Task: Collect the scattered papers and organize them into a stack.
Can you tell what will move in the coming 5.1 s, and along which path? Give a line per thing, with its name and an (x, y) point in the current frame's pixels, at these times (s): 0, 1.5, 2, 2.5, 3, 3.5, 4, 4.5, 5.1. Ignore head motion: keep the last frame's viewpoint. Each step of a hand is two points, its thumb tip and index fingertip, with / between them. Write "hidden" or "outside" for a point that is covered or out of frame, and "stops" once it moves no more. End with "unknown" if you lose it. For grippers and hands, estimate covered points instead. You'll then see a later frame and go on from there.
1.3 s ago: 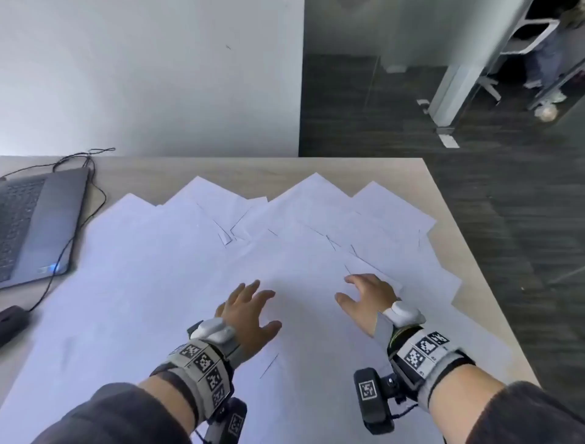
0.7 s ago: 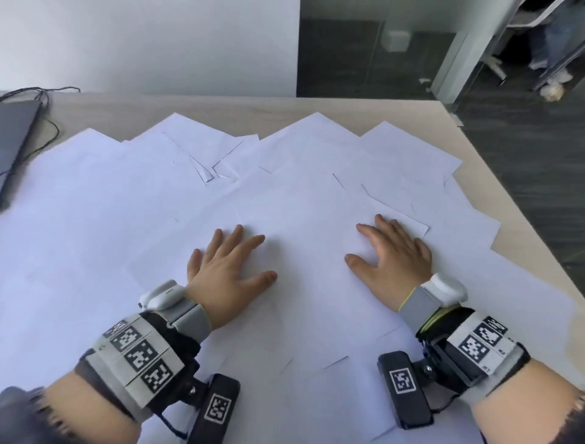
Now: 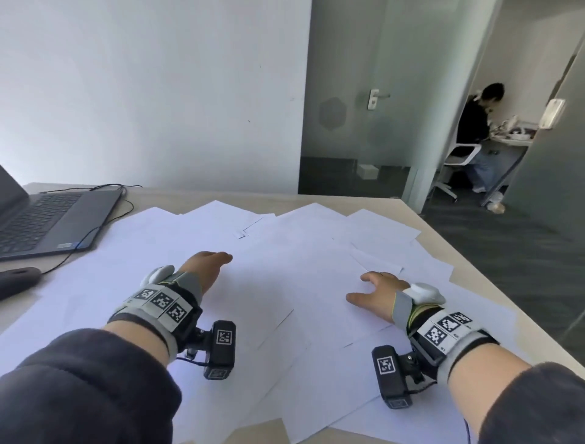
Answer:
stack of white paper sheets: (288, 275) (299, 277) (303, 293) (301, 289) (296, 280) (291, 283) (300, 277) (312, 282) (313, 285)
left hand: (229, 257)/(221, 258) (255, 267)/(225, 269) (255, 283)/(254, 281) (270, 290)/(273, 289) (267, 271)/(266, 275) (255, 275)/(261, 270) (256, 279)/(258, 267) (265, 291)/(273, 273) (274, 286)/(280, 274)
right hand: (348, 293)/(361, 277) (351, 299)/(364, 279) (323, 309)/(329, 290) (328, 309)/(340, 281) (339, 268)/(347, 263) (353, 266)/(372, 251) (373, 258)/(370, 256) (374, 275)/(373, 280) (353, 273)/(354, 279)

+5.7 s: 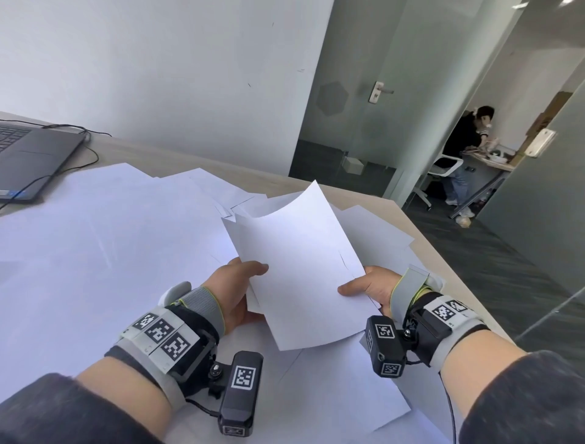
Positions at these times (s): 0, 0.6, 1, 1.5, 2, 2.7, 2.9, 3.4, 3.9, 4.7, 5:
stack of white paper sheets: (302, 273) (318, 258) (323, 243) (322, 252) (312, 252) (399, 151) (409, 146) (326, 282) (331, 290) (365, 232) (368, 231)
left hand: (266, 272)/(272, 263) (262, 262)/(261, 256) (257, 257)/(261, 253) (252, 255)/(258, 250) (251, 255)/(258, 250) (265, 234)/(260, 232) (256, 221)/(264, 229) (260, 267)/(267, 264) (289, 259)/(284, 276) (315, 238)/(310, 219) (317, 235)/(311, 220)
right hand: (338, 295)/(338, 285) (356, 284)/(355, 276) (356, 279)/(356, 269) (355, 286)/(354, 277) (349, 287)/(350, 275) (405, 206)/(415, 197) (417, 203)/(428, 191) (372, 297)/(372, 285) (364, 314)/(362, 305) (393, 277)/(390, 262) (391, 267)/(395, 259)

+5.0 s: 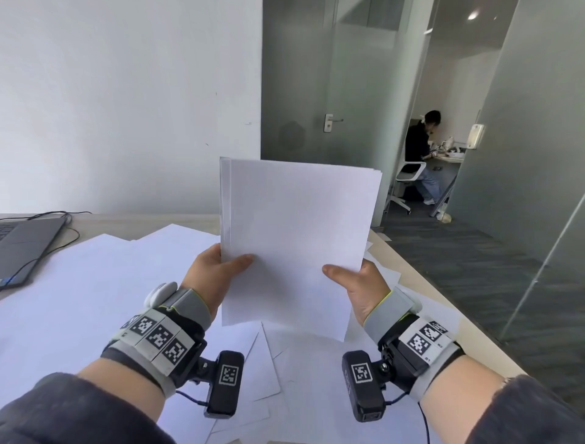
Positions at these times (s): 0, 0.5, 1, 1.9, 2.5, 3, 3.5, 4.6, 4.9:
stack of white paper sheets: (294, 245) (299, 278) (284, 297) (291, 305) (314, 320) (326, 333) (315, 315) (312, 267) (280, 292)
left hand: (252, 257)/(250, 246) (273, 301)/(270, 297) (263, 316)/(262, 308) (266, 323)/(268, 315) (282, 329)/(283, 319) (292, 327)/(296, 313) (275, 318)/(277, 304) (284, 293)/(284, 294) (252, 309)/(252, 306)
right hand: (320, 269)/(321, 263) (328, 284)/(326, 284) (394, 305)/(414, 295) (395, 309)/(418, 300) (407, 294)/(400, 292) (383, 278)/(374, 268) (371, 272)/(358, 287) (336, 287)/(337, 287) (382, 267)/(374, 280)

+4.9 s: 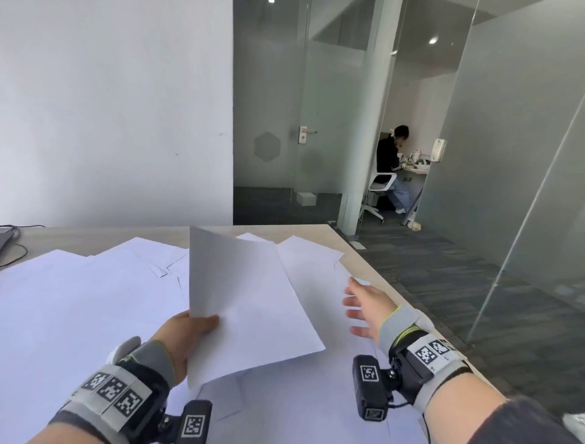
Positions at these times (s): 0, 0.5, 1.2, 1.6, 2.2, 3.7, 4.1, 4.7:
stack of white paper sheets: (247, 307) (271, 314) (289, 317) (297, 333) (311, 345) (301, 293) (284, 246) (288, 282)
left hand: (217, 327)/(217, 322) (246, 322)/(246, 319) (266, 320)/(264, 320) (271, 322)/(270, 324) (278, 326)/(278, 326) (272, 297)/(283, 262) (235, 274)/(239, 249) (227, 301)/(228, 295)
right hand: (349, 278)/(341, 292) (381, 278)/(370, 296) (374, 278)/(362, 295) (361, 287)/(353, 301) (380, 285)/(372, 299) (342, 304)/(346, 294) (321, 282)/(320, 274) (313, 313)/(311, 309)

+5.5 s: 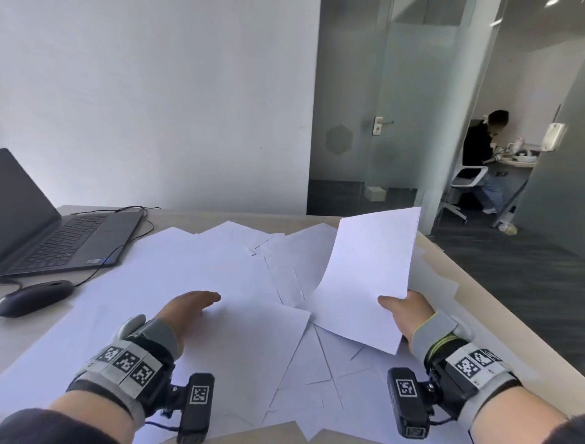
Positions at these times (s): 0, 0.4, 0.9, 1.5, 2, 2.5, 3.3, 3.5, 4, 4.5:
stack of white paper sheets: (367, 279) (339, 287) (291, 306) (261, 307) (325, 276) (317, 311) (314, 331) (317, 308) (318, 327) (334, 244)
left hand: (215, 299)/(219, 300) (210, 295)/(212, 297) (200, 296)/(210, 299) (191, 293)/(198, 293) (227, 285)/(228, 281) (252, 294)/(254, 296) (273, 310)/(269, 306) (272, 301)/(274, 294) (273, 313)/(277, 302) (285, 236)/(284, 235)
right hand: (382, 302)/(378, 298) (356, 301)/(355, 298) (312, 306)/(310, 306) (291, 317)/(292, 308) (361, 297)/(363, 291) (373, 309)/(363, 299) (359, 331)/(352, 325) (367, 319)/(358, 307) (363, 321)/(359, 323) (372, 272)/(368, 266)

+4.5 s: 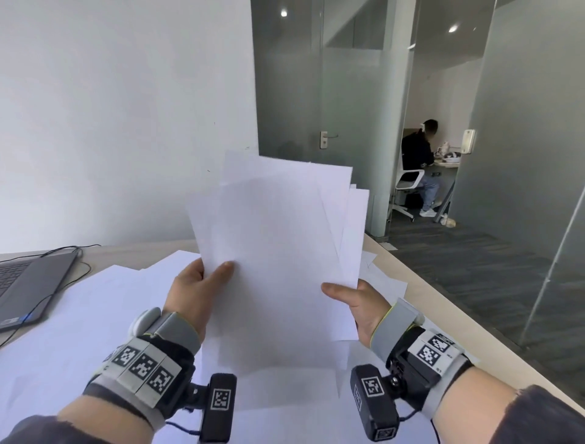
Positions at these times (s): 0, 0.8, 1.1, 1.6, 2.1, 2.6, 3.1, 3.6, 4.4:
stack of white paper sheets: (282, 265) (279, 283) (283, 283) (289, 271) (283, 316) (295, 318) (292, 322) stops
left hand: (230, 264)/(230, 263) (239, 272)/(234, 265) (243, 280)/(240, 266) (251, 283)/(251, 272) (264, 334)/(260, 328) (271, 338)/(272, 330) stops
right hand: (320, 289)/(317, 282) (315, 280)/(315, 271) (313, 282)/(314, 276) (314, 290)/(318, 286) (317, 315)/(315, 314) (392, 311)/(418, 303) (395, 320)/(430, 310) (394, 329)/(394, 322) (464, 245)/(458, 241)

